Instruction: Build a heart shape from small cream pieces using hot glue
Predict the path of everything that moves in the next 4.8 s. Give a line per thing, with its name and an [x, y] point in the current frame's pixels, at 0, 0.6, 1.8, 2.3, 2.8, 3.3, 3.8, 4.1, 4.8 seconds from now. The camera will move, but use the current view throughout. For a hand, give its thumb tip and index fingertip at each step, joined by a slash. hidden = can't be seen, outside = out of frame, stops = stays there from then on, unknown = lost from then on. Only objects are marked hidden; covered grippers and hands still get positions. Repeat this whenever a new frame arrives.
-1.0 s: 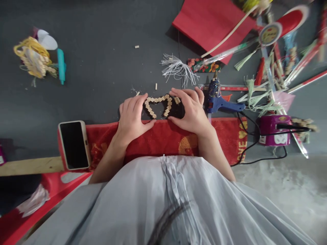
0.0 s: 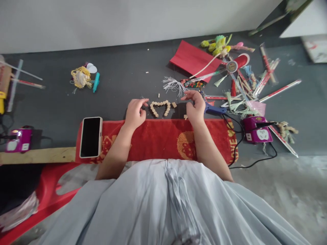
left hand: [140, 111]/[149, 101] [153, 119]/[152, 99] [155, 117]/[153, 99] [155, 117]/[153, 99] [155, 116]/[153, 98] [156, 109]/[155, 111] [159, 116]/[155, 123] [159, 125]/[155, 132] [190, 116]/[187, 114]
right hand: [188, 106]/[185, 94] [179, 112]/[177, 93] [167, 116]/[170, 94] [168, 116]/[170, 94] [171, 111]/[173, 93] [195, 122]/[192, 112] [212, 114]/[211, 104] stops

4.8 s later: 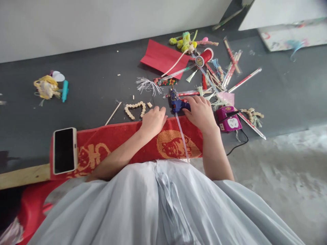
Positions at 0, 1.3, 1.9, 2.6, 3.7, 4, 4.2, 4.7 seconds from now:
small cluster of cream pieces: hidden [156, 119] [153, 123] [144, 131] [113, 143] [112, 145] [111, 146] [109, 146]
left hand: [165, 116]/[163, 113] [159, 122]/[156, 116] [157, 125]/[155, 122] [143, 132]/[143, 130] [111, 147]/[112, 144] [108, 149]/[110, 145] [107, 150]/[109, 146] [103, 150]/[106, 147]
right hand: [184, 109]/[184, 100] [161, 121]/[158, 121] [158, 122]/[156, 125] [150, 128]/[149, 133] [112, 143]/[112, 146] [111, 145]/[111, 148] [111, 145]/[111, 148] [109, 145]/[108, 150]

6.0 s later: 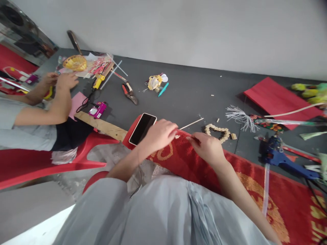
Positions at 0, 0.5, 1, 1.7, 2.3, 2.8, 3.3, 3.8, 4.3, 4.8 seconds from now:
pruning shears with red and white handles: [130, 93] [129, 91] [131, 92] [243, 117] [268, 137] [277, 136] [291, 153] [290, 160] [289, 160] [303, 166]
left hand: [176, 130]/[175, 130] [140, 78]/[138, 71] [146, 77]/[139, 79] [217, 116]/[223, 115] [231, 137]/[236, 130] [255, 148]/[239, 143] [271, 174]/[253, 166] [263, 180]/[258, 176] [266, 180]/[260, 175] [265, 174]/[256, 176]
right hand: [188, 137]/[192, 143] [184, 133]/[189, 141] [188, 130]/[193, 138] [243, 119]/[225, 116] [254, 145]/[241, 146] [254, 158]/[238, 152] [266, 177]/[261, 167] [258, 181]/[256, 179] [253, 180]/[256, 183] [263, 180]/[260, 184]

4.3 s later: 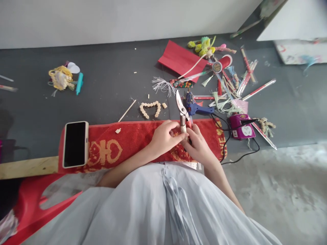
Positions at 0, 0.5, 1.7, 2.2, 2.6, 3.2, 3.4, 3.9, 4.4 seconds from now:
pruning shears with red and white handles: [183, 116] [190, 117] [228, 128] [226, 125] [199, 118] [169, 114] [166, 113] [167, 110] [172, 103]
thin cream stick: [127, 111] [127, 111] [127, 111] [127, 111] [127, 111] [129, 107] [128, 105] [126, 95] [120, 91]
left hand: [186, 135]/[182, 133] [183, 131]/[180, 135] [195, 125]/[190, 127] [192, 120]/[187, 124] [142, 124]/[142, 128] [128, 107]/[128, 109] [127, 104]/[126, 106] [123, 100]/[124, 95] [118, 93]/[117, 92]
right hand: [181, 139]/[183, 140] [183, 136]/[185, 139] [219, 143]/[216, 149] [216, 143]/[213, 149] [193, 140]/[194, 143] [167, 139]/[172, 140] [164, 134]/[170, 135] [166, 130]/[172, 133] [168, 123]/[173, 126]

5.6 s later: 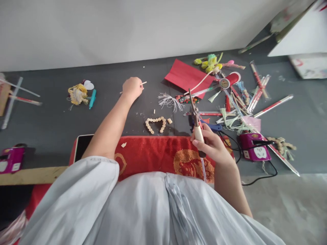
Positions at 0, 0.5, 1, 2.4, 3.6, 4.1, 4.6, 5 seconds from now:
pruning shears with red and white handles: [196, 119] [184, 122] [170, 123] [164, 127] [171, 109] [156, 109] [145, 114] [157, 117]
thin cream stick: [134, 87] [145, 101] [148, 108] [148, 113] [148, 98] [142, 92] [133, 81] [162, 84]
left hand: [141, 88]/[142, 88] [145, 105]/[146, 106] [146, 108]/[152, 111] [149, 115]/[151, 120] [142, 115]/[145, 110] [163, 118]/[164, 125] [157, 117]/[156, 117] [161, 125]/[161, 122]
right hand: [191, 140]/[193, 144] [180, 143]/[185, 146] [169, 146]/[175, 148] [165, 148]/[172, 150] [171, 130]/[177, 118] [168, 113]/[164, 108] [158, 129]/[153, 112] [159, 136]/[159, 123]

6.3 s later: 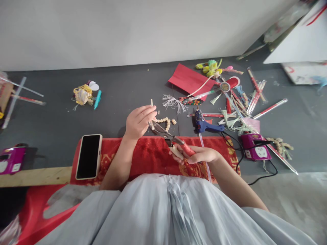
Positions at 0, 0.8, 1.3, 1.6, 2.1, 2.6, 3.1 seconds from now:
pruning shears with red and white handles: [172, 139] [172, 139] [172, 144] [172, 150] [175, 126] [172, 124] [171, 124]
left hand: [152, 117]/[158, 114] [148, 117]/[155, 113] [151, 120]/[160, 116] [145, 116]/[153, 112] [151, 111]/[152, 114] [154, 111]/[156, 113] [157, 113]/[158, 116]
right hand: [189, 166]/[186, 158] [189, 160]/[175, 153] [194, 171]/[186, 166] [194, 175]/[186, 169] [180, 151]/[179, 147] [176, 148]/[175, 143] [174, 146]/[173, 142]

